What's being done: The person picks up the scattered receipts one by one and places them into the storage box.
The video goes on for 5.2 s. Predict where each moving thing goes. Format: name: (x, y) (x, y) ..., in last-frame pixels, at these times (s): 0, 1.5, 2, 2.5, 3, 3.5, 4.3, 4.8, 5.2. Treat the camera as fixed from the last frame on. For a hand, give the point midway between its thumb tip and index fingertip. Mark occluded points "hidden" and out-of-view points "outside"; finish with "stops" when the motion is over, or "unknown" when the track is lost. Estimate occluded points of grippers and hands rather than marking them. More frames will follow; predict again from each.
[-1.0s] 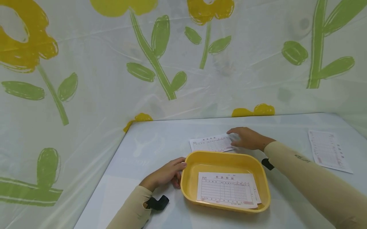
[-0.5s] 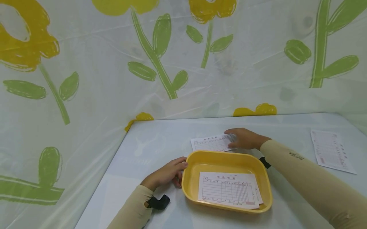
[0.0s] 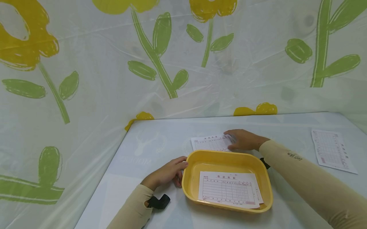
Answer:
white receipt with red print: (213, 144) (213, 143) (215, 142) (217, 139) (219, 139) (222, 138) (229, 133) (233, 130) (233, 126)
right hand: (225, 142) (224, 140) (227, 139) (231, 136) (234, 136) (237, 135) (246, 130) (252, 128) (253, 128)

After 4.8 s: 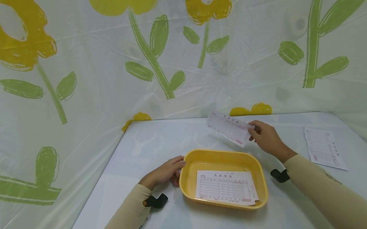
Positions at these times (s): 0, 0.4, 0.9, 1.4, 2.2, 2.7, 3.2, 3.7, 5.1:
white receipt with red print: (229, 129) (229, 125) (230, 124) (231, 129) (225, 145) (224, 153) (223, 161) (222, 169) (221, 177)
right hand: (247, 128) (248, 127) (251, 128) (252, 132) (247, 144) (245, 151) (243, 157) (241, 161) (239, 171)

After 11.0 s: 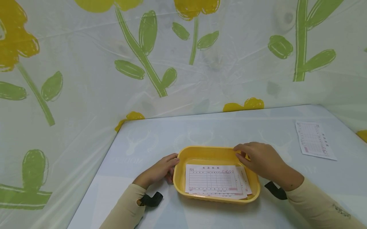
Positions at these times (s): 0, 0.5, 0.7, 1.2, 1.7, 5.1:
right hand: (234, 156) (237, 154) (238, 153) (239, 151) (253, 144) (315, 141)

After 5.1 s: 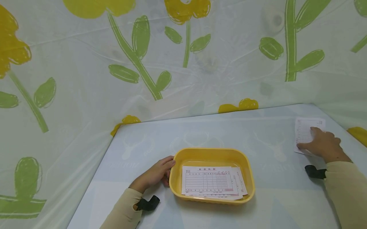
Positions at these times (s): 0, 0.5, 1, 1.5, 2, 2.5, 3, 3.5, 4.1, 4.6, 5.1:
white receipt with red print: (307, 134) (299, 135) (296, 135) (296, 134) (292, 134) (287, 132) (283, 131) (280, 130) (277, 129) (275, 128) (270, 128)
right hand: (307, 140) (303, 139) (302, 139) (304, 138) (308, 134) (305, 127) (301, 124) (296, 124) (292, 124) (289, 124) (285, 123)

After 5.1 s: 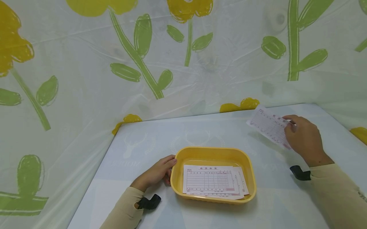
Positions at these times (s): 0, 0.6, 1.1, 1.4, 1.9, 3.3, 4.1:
white receipt with red print: (272, 127) (267, 126) (264, 127) (261, 128) (257, 130) (245, 134) (237, 140)
right hand: (287, 122) (283, 121) (281, 121) (278, 120) (272, 121) (258, 127) (250, 133)

